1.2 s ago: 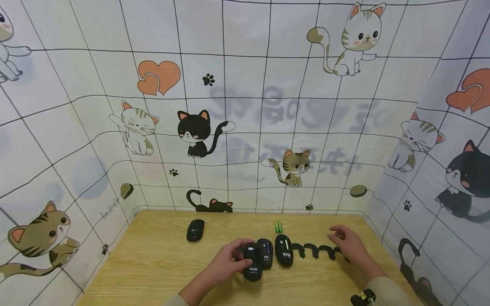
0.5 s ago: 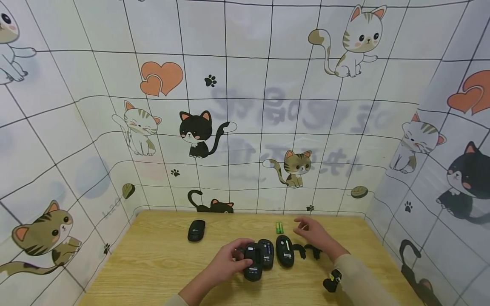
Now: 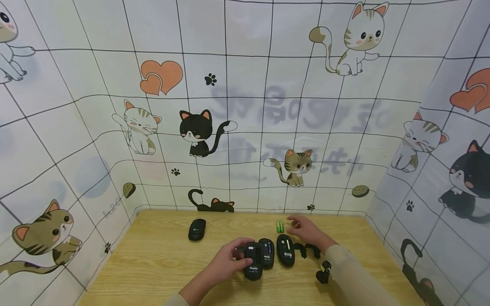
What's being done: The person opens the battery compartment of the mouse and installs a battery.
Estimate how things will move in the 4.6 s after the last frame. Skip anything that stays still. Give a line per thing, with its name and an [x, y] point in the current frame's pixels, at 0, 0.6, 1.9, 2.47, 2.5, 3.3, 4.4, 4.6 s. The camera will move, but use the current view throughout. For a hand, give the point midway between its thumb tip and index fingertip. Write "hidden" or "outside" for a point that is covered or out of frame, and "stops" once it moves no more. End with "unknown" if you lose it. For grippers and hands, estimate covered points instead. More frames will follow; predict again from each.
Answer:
green battery: [282, 226] [282, 226] [284, 225] [286, 224] [286, 224] [288, 218] [270, 229] [267, 232]
right hand: [290, 225] [285, 226] [286, 226] [289, 225] [289, 225] [290, 220] [272, 230] [269, 233]

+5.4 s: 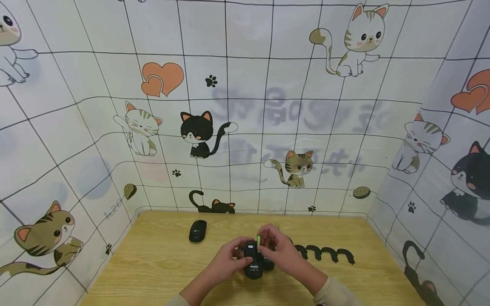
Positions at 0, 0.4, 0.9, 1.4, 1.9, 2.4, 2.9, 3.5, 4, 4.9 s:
right hand: [260, 242] [259, 246] [259, 247] [258, 247] [258, 245] [258, 245] [258, 241] [258, 242] [258, 242] [253, 254]

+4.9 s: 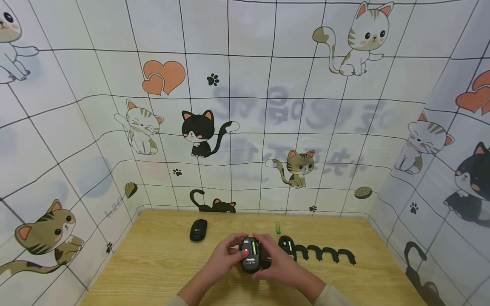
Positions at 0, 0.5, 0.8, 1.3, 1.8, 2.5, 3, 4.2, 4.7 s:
black wireless mouse: [250, 254] [249, 252] [249, 251] [244, 251] [233, 247] [226, 247] [225, 250] stops
green battery: [254, 247] [254, 245] [252, 245] [248, 245] [237, 241] [230, 242] [229, 245] stops
left hand: [251, 244] [251, 250] [250, 252] [246, 251] [236, 246] [228, 246] [227, 250] stops
right hand: [254, 254] [254, 252] [253, 252] [249, 251] [238, 247] [230, 248] stops

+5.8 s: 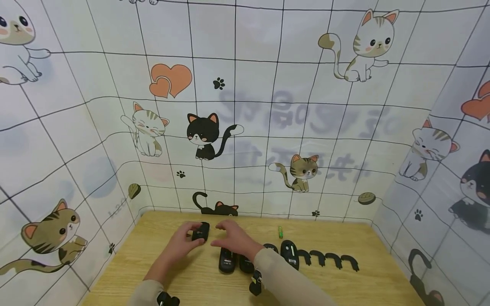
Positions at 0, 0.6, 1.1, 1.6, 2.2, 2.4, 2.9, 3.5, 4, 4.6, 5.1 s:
black wireless mouse: [201, 232] [200, 233] [201, 232] [200, 232] [201, 232] [202, 232] [211, 233] [226, 241] [239, 249] [250, 253] [253, 253]
left hand: [206, 232] [202, 233] [202, 233] [203, 235] [203, 234] [204, 234] [213, 235] [226, 240] [240, 249] [252, 252] [254, 251]
right hand: [217, 235] [210, 230] [206, 231] [203, 235] [204, 233] [205, 234] [214, 234] [229, 240] [242, 248] [255, 251] [257, 250]

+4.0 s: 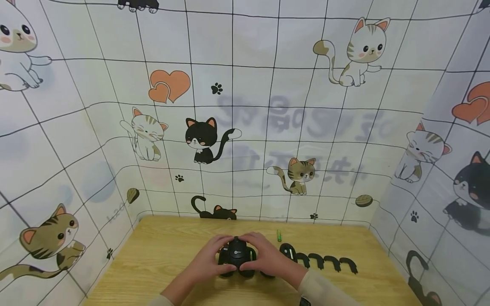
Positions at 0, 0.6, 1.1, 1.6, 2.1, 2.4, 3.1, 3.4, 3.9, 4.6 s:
black wireless mouse: [237, 252] [249, 255] [251, 255] [252, 256] [253, 255] [255, 255] [253, 255] [252, 257] [251, 261] [252, 262]
left hand: [238, 252] [250, 255] [252, 254] [254, 255] [256, 254] stops
right hand: [241, 252] [253, 254] [256, 253] stops

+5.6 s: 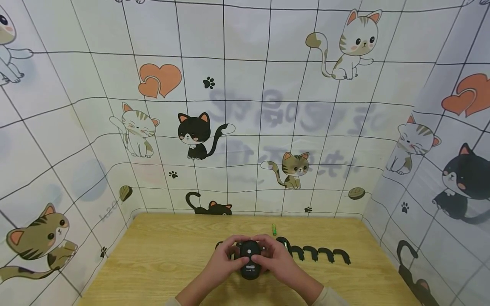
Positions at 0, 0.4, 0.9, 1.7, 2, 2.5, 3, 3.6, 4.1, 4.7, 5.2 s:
black battery cover: [250, 245] [251, 243] [252, 240] [258, 236] [266, 233] [288, 234] [307, 237] [332, 238] [348, 243] [357, 247] [356, 251]
right hand: [254, 248] [254, 248] [256, 244] [262, 237] [269, 235] [291, 235] [311, 237] [336, 238] [353, 242] [362, 247] [362, 251]

